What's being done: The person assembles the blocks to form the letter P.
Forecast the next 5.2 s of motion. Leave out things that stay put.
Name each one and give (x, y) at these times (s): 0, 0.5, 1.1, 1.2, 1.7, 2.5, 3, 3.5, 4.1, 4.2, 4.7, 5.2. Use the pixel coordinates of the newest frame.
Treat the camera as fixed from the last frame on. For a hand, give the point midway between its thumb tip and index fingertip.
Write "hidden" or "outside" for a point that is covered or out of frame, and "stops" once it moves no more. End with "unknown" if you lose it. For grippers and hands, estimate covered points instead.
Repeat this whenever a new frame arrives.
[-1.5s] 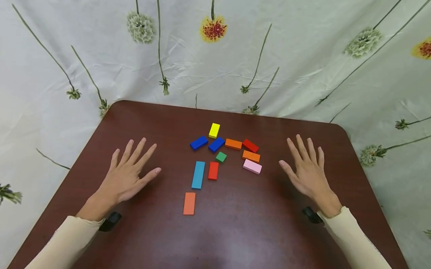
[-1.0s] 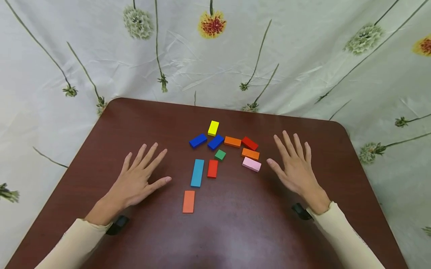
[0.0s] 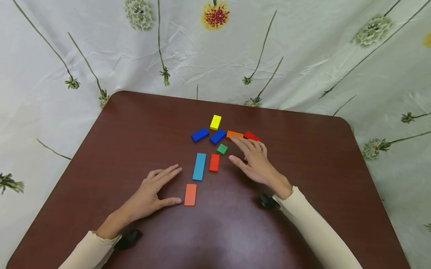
salmon pink block: (191, 195) (191, 195) (191, 195) (191, 195) (192, 194) (195, 206) stops
long light blue block: (199, 167) (199, 167) (199, 167) (199, 167) (200, 167) (200, 166) (200, 167) (200, 167) (200, 176) (199, 178) stops
left hand: (173, 184) (180, 192) (182, 193) (182, 193) (183, 194) (186, 208) (186, 209) (185, 208) (184, 208) (184, 208) (184, 208) (184, 203)
right hand: (222, 148) (199, 155) (190, 160) (190, 161) (191, 163) (191, 162) (191, 162) (189, 164) (188, 173) (188, 174) (187, 176) (189, 172)

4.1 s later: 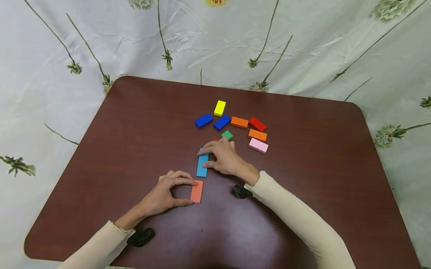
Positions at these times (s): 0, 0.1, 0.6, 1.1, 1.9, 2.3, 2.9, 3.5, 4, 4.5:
dark blue block: (222, 123) (222, 123) (222, 123) (222, 123) (222, 123) (222, 123) (222, 123) (221, 124) (221, 124) (213, 130)
right hand: (191, 160) (190, 161) (190, 164) (191, 159) (211, 150) (211, 149) (211, 133) (209, 126) (210, 126) (203, 133)

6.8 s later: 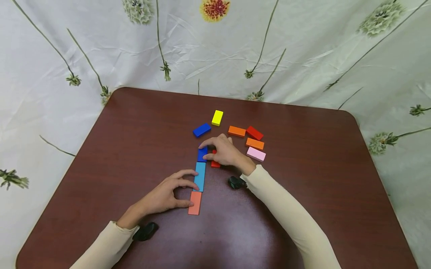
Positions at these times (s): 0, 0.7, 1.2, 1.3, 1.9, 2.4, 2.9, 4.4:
right hand: (192, 153) (192, 154) (193, 146) (193, 142) (192, 128) (188, 128) (188, 133) (194, 135)

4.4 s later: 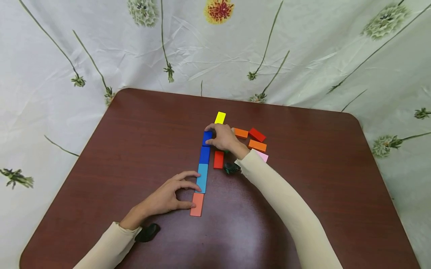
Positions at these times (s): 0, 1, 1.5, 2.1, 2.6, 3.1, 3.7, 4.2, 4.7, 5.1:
yellow block: (220, 118) (220, 118) (220, 118) (220, 118) (219, 119) (218, 119) (212, 123) stops
right hand: (196, 136) (205, 136) (210, 155) (216, 128) (213, 121) (211, 123) (205, 125) (203, 123) stops

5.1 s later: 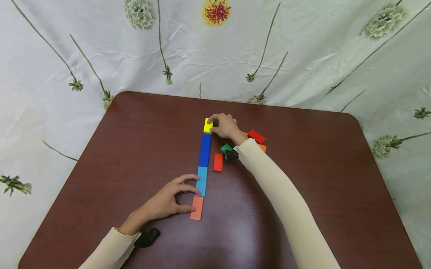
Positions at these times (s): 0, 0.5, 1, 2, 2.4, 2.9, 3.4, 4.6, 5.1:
orange block: (245, 134) (245, 134) (245, 134) (245, 134) (245, 134) (245, 134) (245, 134) (236, 135) (227, 130)
right hand: (200, 126) (200, 126) (200, 128) (199, 128) (201, 125) (210, 127) (222, 131) (228, 135) (218, 130)

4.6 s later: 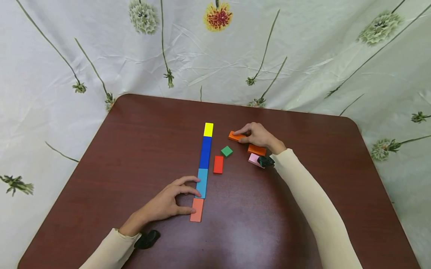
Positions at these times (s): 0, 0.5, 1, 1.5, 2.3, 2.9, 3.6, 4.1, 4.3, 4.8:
orange block: (236, 137) (228, 132) (226, 129) stops
right hand: (228, 137) (219, 133) (217, 130) (216, 129) (214, 127) (214, 127) (236, 132) (246, 140) (247, 141) (243, 139)

